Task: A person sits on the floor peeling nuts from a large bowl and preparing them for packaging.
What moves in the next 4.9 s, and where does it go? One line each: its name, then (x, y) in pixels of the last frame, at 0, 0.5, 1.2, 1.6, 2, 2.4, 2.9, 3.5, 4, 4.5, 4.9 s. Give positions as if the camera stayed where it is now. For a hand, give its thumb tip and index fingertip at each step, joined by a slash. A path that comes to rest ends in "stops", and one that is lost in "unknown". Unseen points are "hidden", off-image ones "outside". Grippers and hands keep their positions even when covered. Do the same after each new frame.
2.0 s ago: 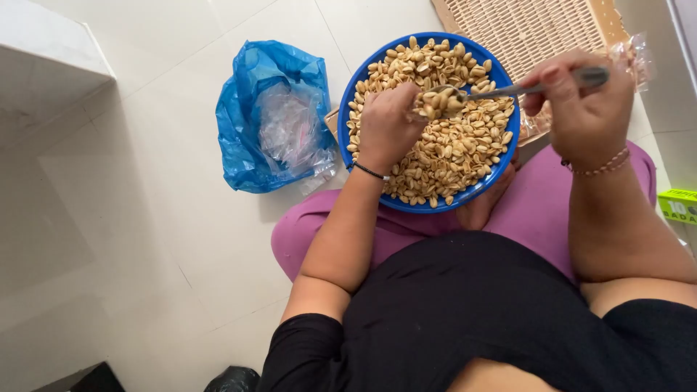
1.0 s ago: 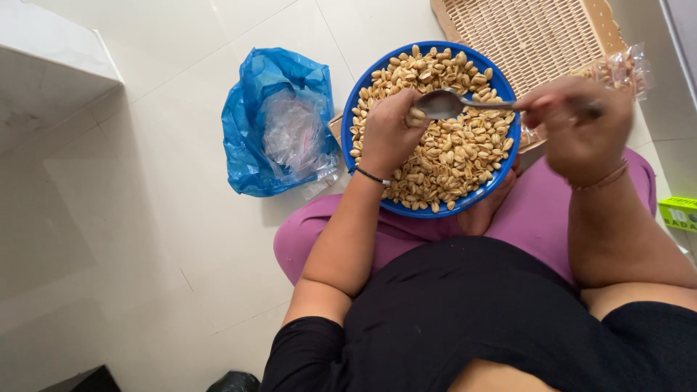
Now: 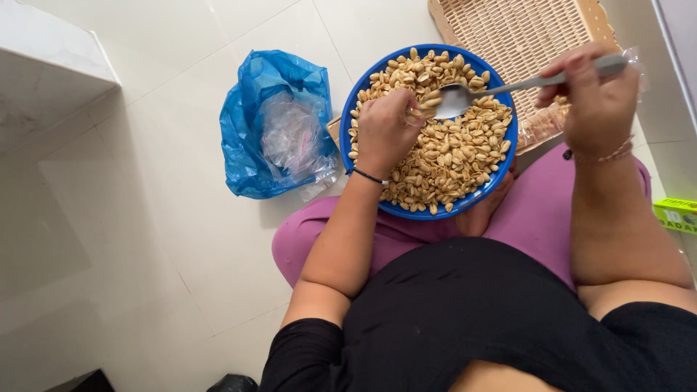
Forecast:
metal spoon: (517, 86) (526, 80) (437, 118) stops
small clear plastic pouch: (416, 112) (407, 114) (399, 147) (419, 152) stops
left hand: (419, 116)/(413, 109) (418, 113)/(416, 96) (369, 139)/(415, 97) (422, 148)/(424, 108) (418, 149)/(416, 142) (422, 149)/(419, 147) (407, 146)/(415, 143) (413, 149)/(412, 141) stops
right hand: (574, 54)/(555, 69) (588, 64)/(579, 67) (464, 166)/(455, 146) (420, 157)/(422, 145) (426, 155)/(429, 143) (430, 142)/(429, 138) (426, 152)/(426, 142) (427, 143)/(430, 130) (422, 155)/(423, 146) (421, 146)/(423, 143) (424, 149)/(424, 145)

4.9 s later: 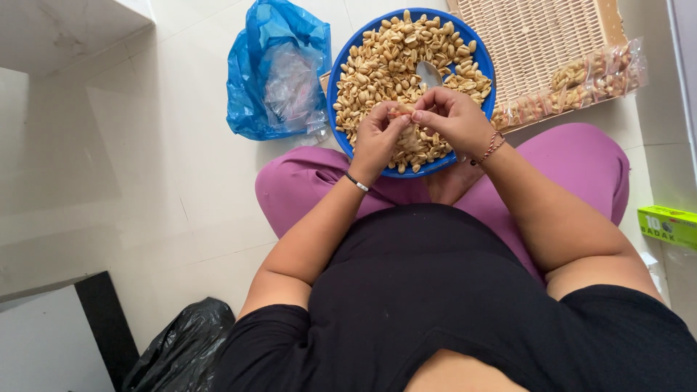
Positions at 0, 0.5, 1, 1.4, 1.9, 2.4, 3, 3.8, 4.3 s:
small clear plastic pouch: (407, 124) (406, 130) (405, 126) (409, 121) (404, 122) (407, 123) (407, 127) (422, 114) (420, 114)
left hand: (408, 117)/(407, 108) (405, 117)/(408, 118) (401, 109)/(405, 109) (416, 117)/(412, 102) (413, 123)/(405, 108) (415, 122)/(408, 112) (409, 116)/(406, 109) (418, 117)/(417, 103) (423, 125)/(418, 102)
right hand: (416, 115)/(418, 111) (415, 120)/(417, 117) (419, 112)/(420, 102) (423, 108)/(422, 106) (419, 117)/(419, 115) (420, 110)/(420, 113) (415, 119)/(416, 113) (432, 107)/(423, 93) (433, 108)/(437, 101)

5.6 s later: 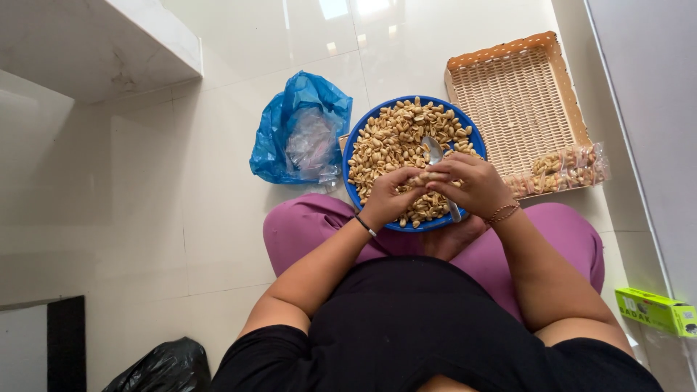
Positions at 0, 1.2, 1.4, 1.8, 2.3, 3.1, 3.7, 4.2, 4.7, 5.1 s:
small clear plastic pouch: (426, 181) (427, 185) (423, 183) (427, 181) (428, 185) (455, 167) (599, 155) (573, 160) (569, 162) (556, 160)
left hand: (430, 191)/(426, 173) (422, 179)/(431, 161) (431, 193)/(429, 168) (434, 191)/(432, 173) (420, 181)/(427, 168) (432, 188)/(423, 160) (349, 131)/(339, 118) (349, 134)/(343, 122) (324, 130)/(320, 123) (331, 161)/(329, 146)
right hand: (430, 183)/(429, 170) (434, 181)/(432, 175) (433, 180)/(434, 174) (432, 174)/(436, 175) (439, 183)/(429, 179) (435, 180)/(442, 166) (576, 163)/(587, 156) (556, 170)/(558, 151) (543, 160)/(558, 147) (543, 152)/(553, 144)

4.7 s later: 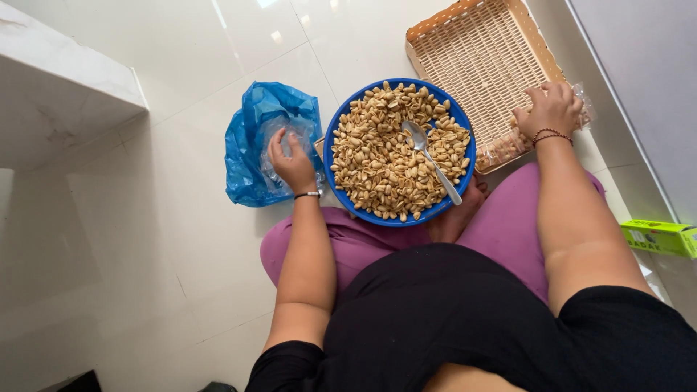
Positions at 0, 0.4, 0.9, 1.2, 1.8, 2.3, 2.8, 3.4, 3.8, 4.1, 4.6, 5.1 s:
small clear plastic pouch: (540, 109) (523, 112) stops
small clear plastic pouch: hidden hidden hidden hidden (288, 149) (305, 129) (393, 130) (392, 125) (394, 137) (398, 144) (394, 148) (390, 150)
left hand: (291, 136)/(285, 130) (308, 163)/(302, 148) (312, 161)/(313, 162) (305, 156)/(287, 149) (284, 154)/(285, 157) (300, 118)/(300, 114) (400, 141)/(385, 118) (387, 138)/(389, 141) (398, 141)/(400, 148) (394, 145)/(395, 153) (393, 153)/(384, 167) (392, 161)/(386, 167)
right hand: (516, 109)/(527, 92) (514, 100)/(522, 90) (513, 103)/(518, 97) (513, 102)/(517, 95) (515, 96)/(517, 88) (491, 80)/(490, 70) (406, 129)/(403, 131) (416, 117)/(428, 98) (400, 155)/(402, 140) (406, 143)/(404, 132) (402, 156)/(396, 158) (403, 154)/(391, 153)

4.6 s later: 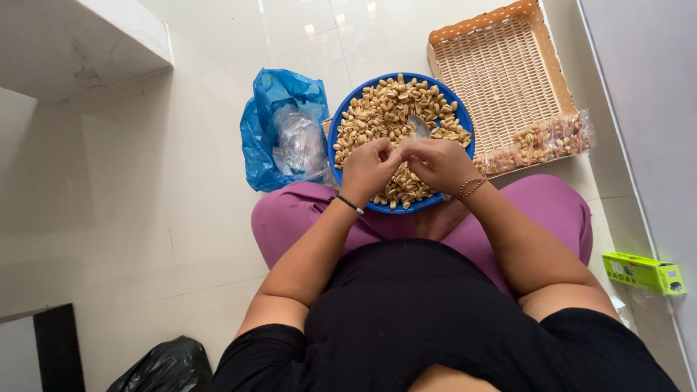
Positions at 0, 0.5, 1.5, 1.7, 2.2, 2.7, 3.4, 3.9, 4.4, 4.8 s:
metal spoon: (420, 130) (420, 130) (420, 130) (420, 130) (420, 130) (420, 130) (420, 130) (420, 130) (434, 153) (431, 153)
small clear plastic pouch: (403, 148) (399, 149) (396, 159) (394, 161) (359, 151) (357, 154) (362, 153) (364, 152) stops
left hand: (401, 153)/(390, 165) (399, 160)/(392, 165) (404, 162)/(401, 146) (403, 160)/(401, 151) (377, 135)/(368, 142) (377, 140)/(366, 145) (381, 143)/(371, 146) (382, 143)/(373, 145) (387, 144)/(377, 148) (388, 145)/(377, 150)
right hand: (409, 157)/(404, 158) (411, 156)/(399, 153) (402, 161)/(396, 161) (400, 163)/(395, 163) (464, 180)/(479, 171) (465, 188)/(477, 183) (464, 166)/(469, 159) (440, 163)/(449, 158) (434, 159)/(432, 135) (433, 155)/(432, 127)

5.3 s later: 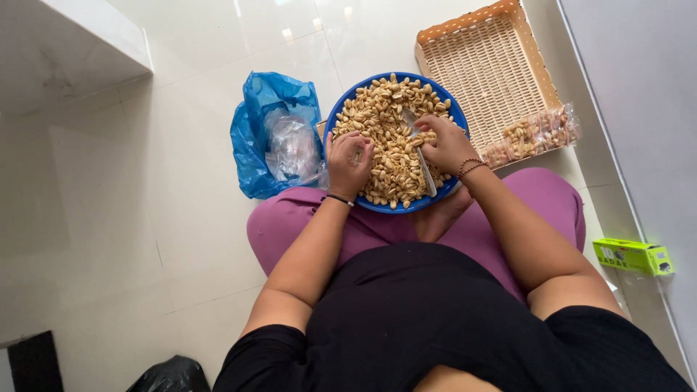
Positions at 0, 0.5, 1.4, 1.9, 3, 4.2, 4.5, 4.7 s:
metal spoon: (419, 152) (449, 153) (426, 137) (454, 128) (453, 118) (417, 135) (414, 138) (413, 141)
small clear plastic pouch: (356, 155) (357, 152) (360, 152) (374, 139) (371, 143) (385, 141) stops
left hand: (375, 143)/(365, 149) (374, 141)/(365, 148) (381, 142)/(369, 147) (391, 134)/(381, 140) (394, 139)/(380, 142) (399, 137)/(388, 135) (395, 137)/(388, 135) (398, 137)/(386, 129)
right hand: (429, 148)/(417, 126) (428, 176)/(413, 178) (462, 101)/(448, 113) (509, 75)/(487, 89) (492, 84)/(485, 94) (467, 92)/(461, 101) (458, 96)/(455, 107) (461, 105)/(455, 113)

